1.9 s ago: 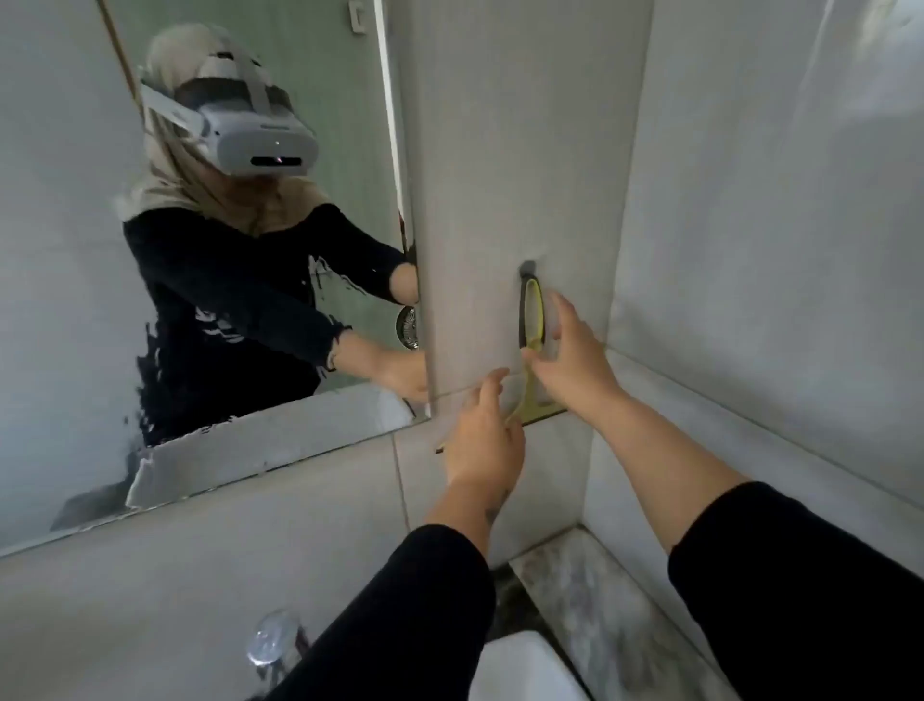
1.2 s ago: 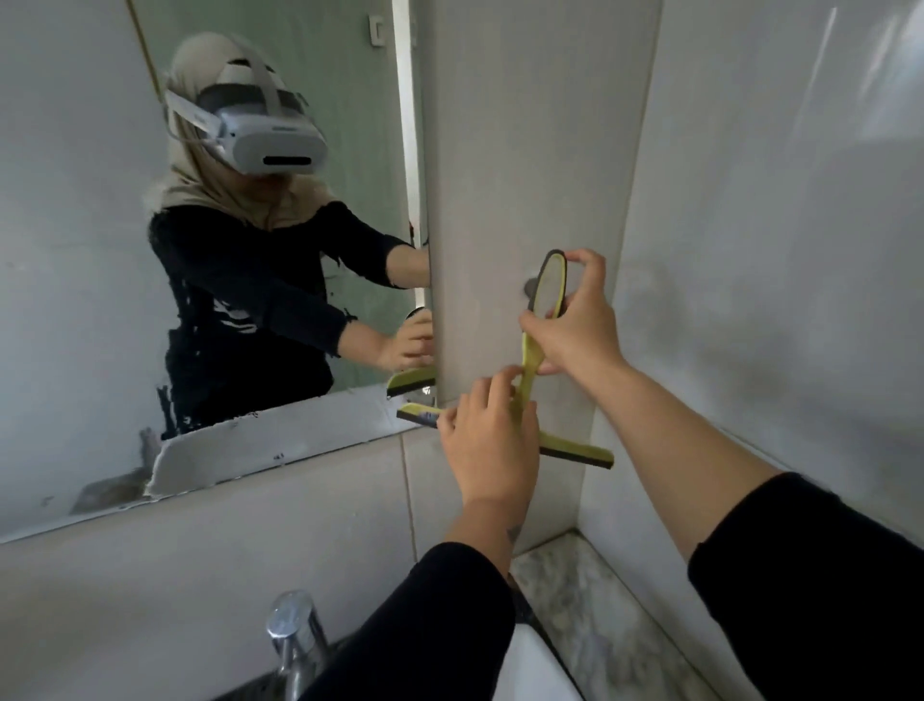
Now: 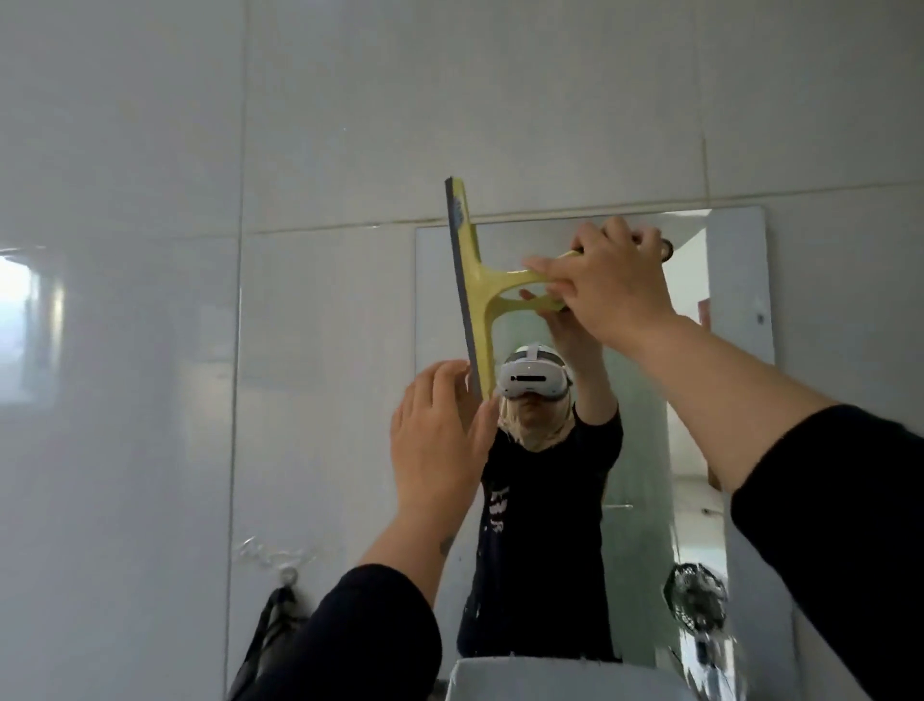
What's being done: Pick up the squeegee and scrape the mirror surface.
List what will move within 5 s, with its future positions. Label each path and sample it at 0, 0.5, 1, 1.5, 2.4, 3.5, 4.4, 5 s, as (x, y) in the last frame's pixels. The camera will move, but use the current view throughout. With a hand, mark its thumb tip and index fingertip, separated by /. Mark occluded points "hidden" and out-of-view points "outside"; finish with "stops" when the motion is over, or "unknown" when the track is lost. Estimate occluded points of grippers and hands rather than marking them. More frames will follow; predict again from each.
yellow-green squeegee: (523, 279) (462, 233) (528, 248) (669, 241) (712, 315) (544, 364) (717, 406) (588, 450)
left hand: (491, 401)/(465, 366) (509, 410)/(452, 351) (515, 416)/(451, 352) (538, 421)/(475, 353) (539, 427)/(477, 357) (506, 459)/(423, 392) (546, 486)/(482, 402) (500, 482)/(441, 405)
right hand: (545, 272)/(523, 251) (480, 229)/(446, 209) (546, 251)/(504, 224) (714, 255)/(659, 218) (701, 321)/(714, 275) (566, 375)/(530, 333) (724, 435)/(707, 377) (577, 472)/(588, 419)

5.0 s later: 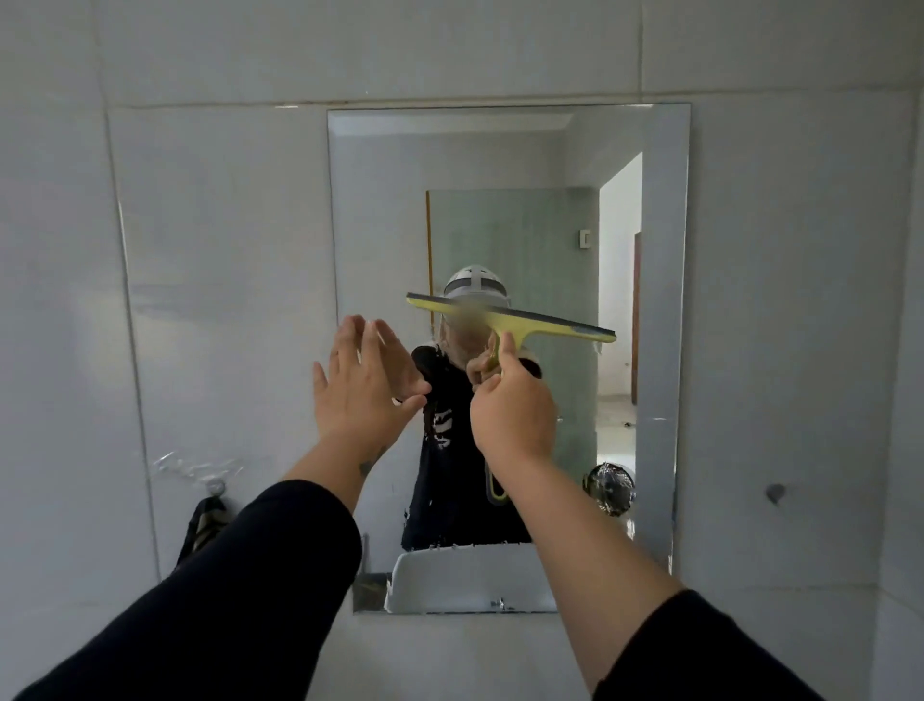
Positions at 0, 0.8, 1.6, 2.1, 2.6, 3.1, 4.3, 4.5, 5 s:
yellow-green squeegee: (508, 350) (436, 369) (585, 388) (588, 440) (481, 460) (453, 479) (590, 528) (574, 542) (447, 570)
left hand: (426, 387)/(363, 312) (392, 416)/(327, 339) (461, 443)/(410, 363) (460, 443)/(409, 364) (392, 474)/(344, 396) (394, 495)/(368, 421) (443, 532)/(410, 444) (443, 529)/(410, 445) (399, 500)/(393, 445)
right hand: (498, 372)/(510, 322) (452, 400)/(418, 343) (604, 421)/(572, 364) (585, 466)/(585, 413) (473, 486)/(484, 429) (468, 521)/(436, 454) (592, 557)/(583, 508) (576, 573)/(573, 523) (448, 610)/(439, 549)

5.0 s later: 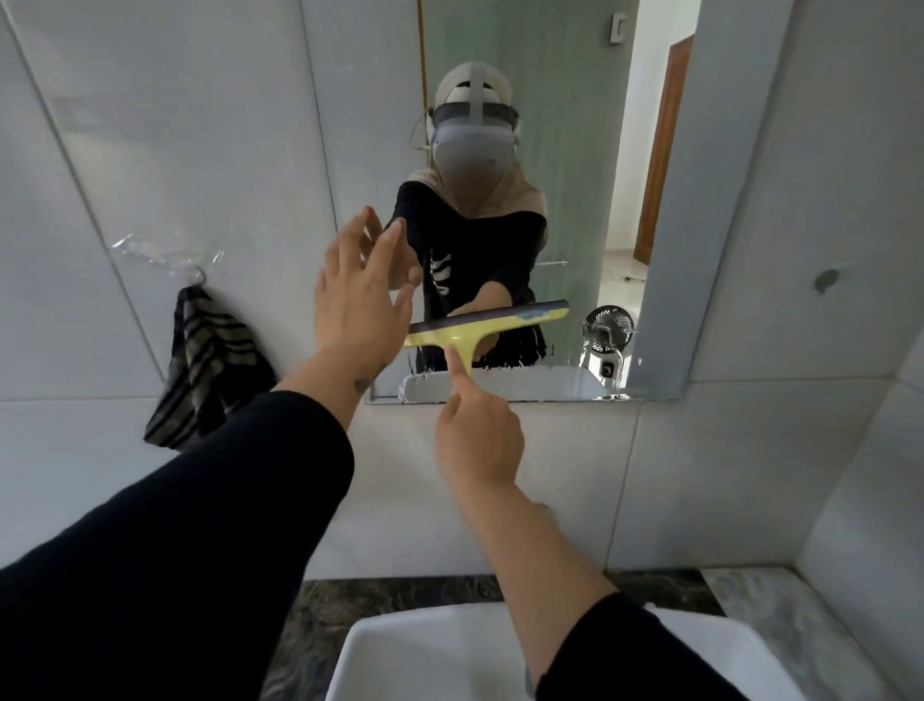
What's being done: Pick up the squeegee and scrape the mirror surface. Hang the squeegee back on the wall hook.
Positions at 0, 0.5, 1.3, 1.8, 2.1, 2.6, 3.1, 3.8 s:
yellow-green squeegee: (462, 354) (521, 361) (627, 386) (627, 408) (641, 462) (720, 484) (844, 459) (868, 382)
left hand: (406, 285)/(395, 220) (438, 318)/(426, 244) (489, 341)/(485, 254) (488, 344)/(486, 260) (490, 343)/(488, 259) (643, 418)/(645, 360) (793, 452)/(800, 434) (786, 438)/(825, 386)
right hand: (463, 390)/(453, 335) (554, 403)/(510, 342) (626, 418)/(607, 368) (625, 438)/(608, 391) (638, 479)/(618, 437) (719, 501)/(717, 480) (814, 451)/(834, 414) (849, 315)/(891, 289)

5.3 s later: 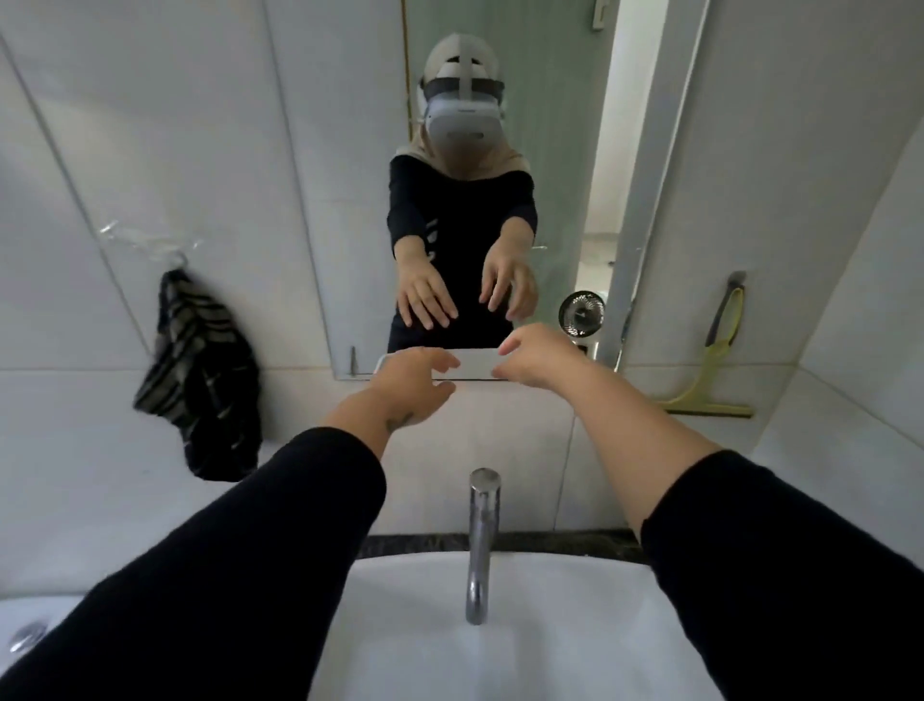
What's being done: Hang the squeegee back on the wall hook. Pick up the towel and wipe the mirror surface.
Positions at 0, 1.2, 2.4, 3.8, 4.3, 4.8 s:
dark plaid towel: (202, 376) (187, 344) outside outside outside outside
left hand: (452, 379)/(455, 359) (184, 326)/(176, 252) (294, 15)/outside (380, 16)/outside outside (314, 115)/(240, 38)
right hand: (495, 370)/(502, 359) (203, 291)/(213, 246) outside outside outside (310, 11)/outside

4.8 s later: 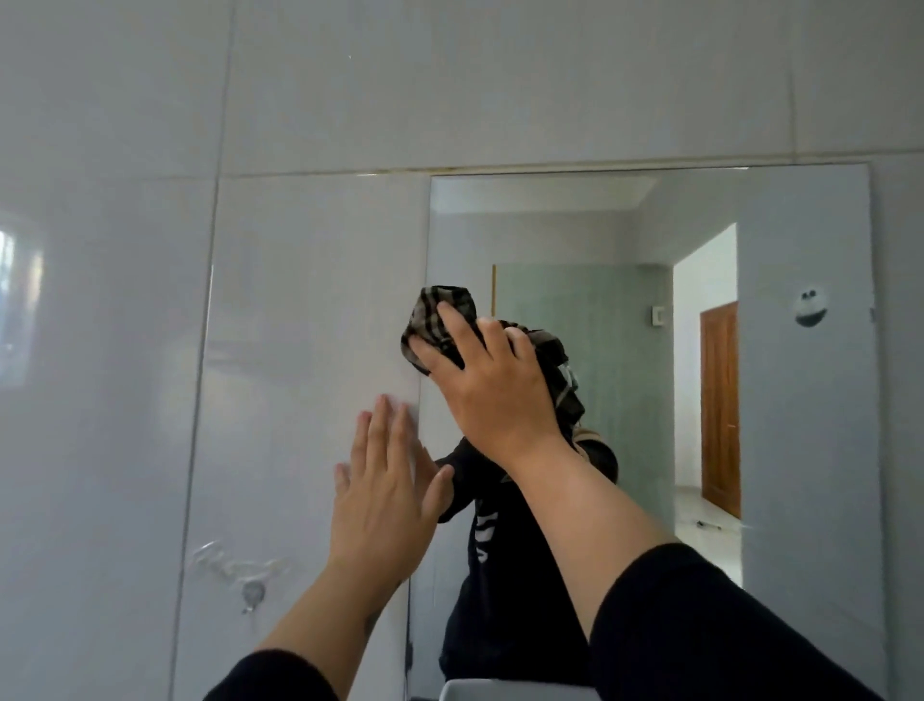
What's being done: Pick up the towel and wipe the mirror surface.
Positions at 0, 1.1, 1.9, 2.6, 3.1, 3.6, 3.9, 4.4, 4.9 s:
dark plaid towel: (484, 354) (693, 423) (537, 520) (820, 689) (537, 582) outside outside outside outside
left hand: (449, 461)/(396, 396) (449, 469)/(424, 398) (443, 586)/(403, 513) (468, 611)/(408, 520) (441, 625)/(403, 540) outside/(394, 653) outside/(394, 652) outside/(401, 655) outside/(388, 677)
right hand: (460, 373)/(425, 334) (645, 404)/(653, 365) (512, 521)/(479, 486) (794, 619)/(807, 578) (498, 581)/(487, 540) (520, 693)/(489, 660) outside/(669, 673) outside outside

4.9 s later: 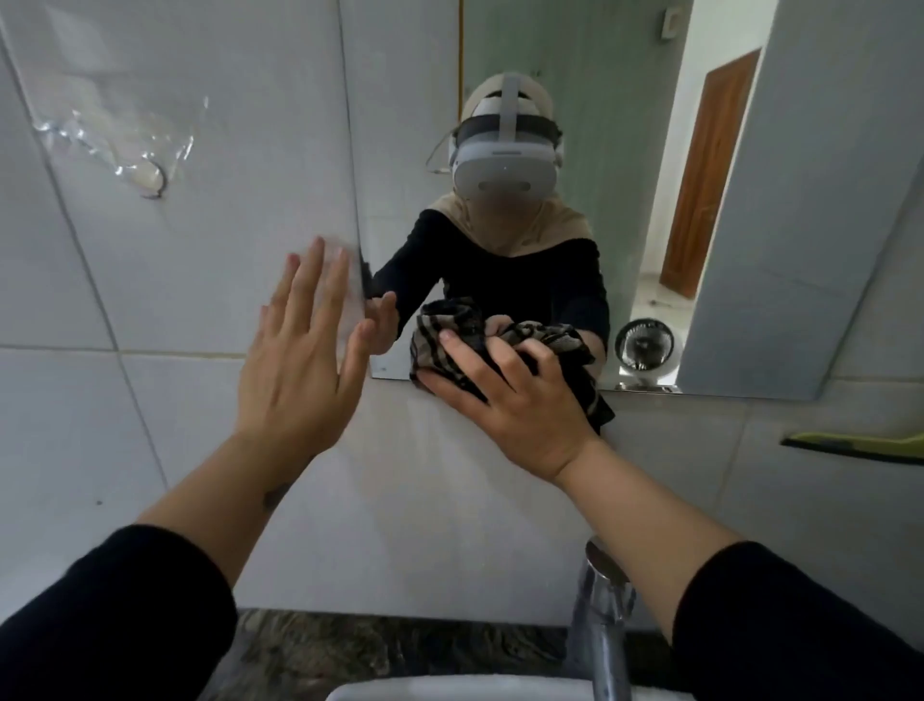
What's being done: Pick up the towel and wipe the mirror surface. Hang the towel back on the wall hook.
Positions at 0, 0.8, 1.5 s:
dark plaid towel: (498, 361) (136, 286) (80, 296)
left hand: (365, 319)/(336, 250) (52, 191)/(42, 131) (31, 220)/(34, 178)
right hand: (471, 376)/(426, 354) (162, 145)/(164, 126) (125, 166)/(84, 140)

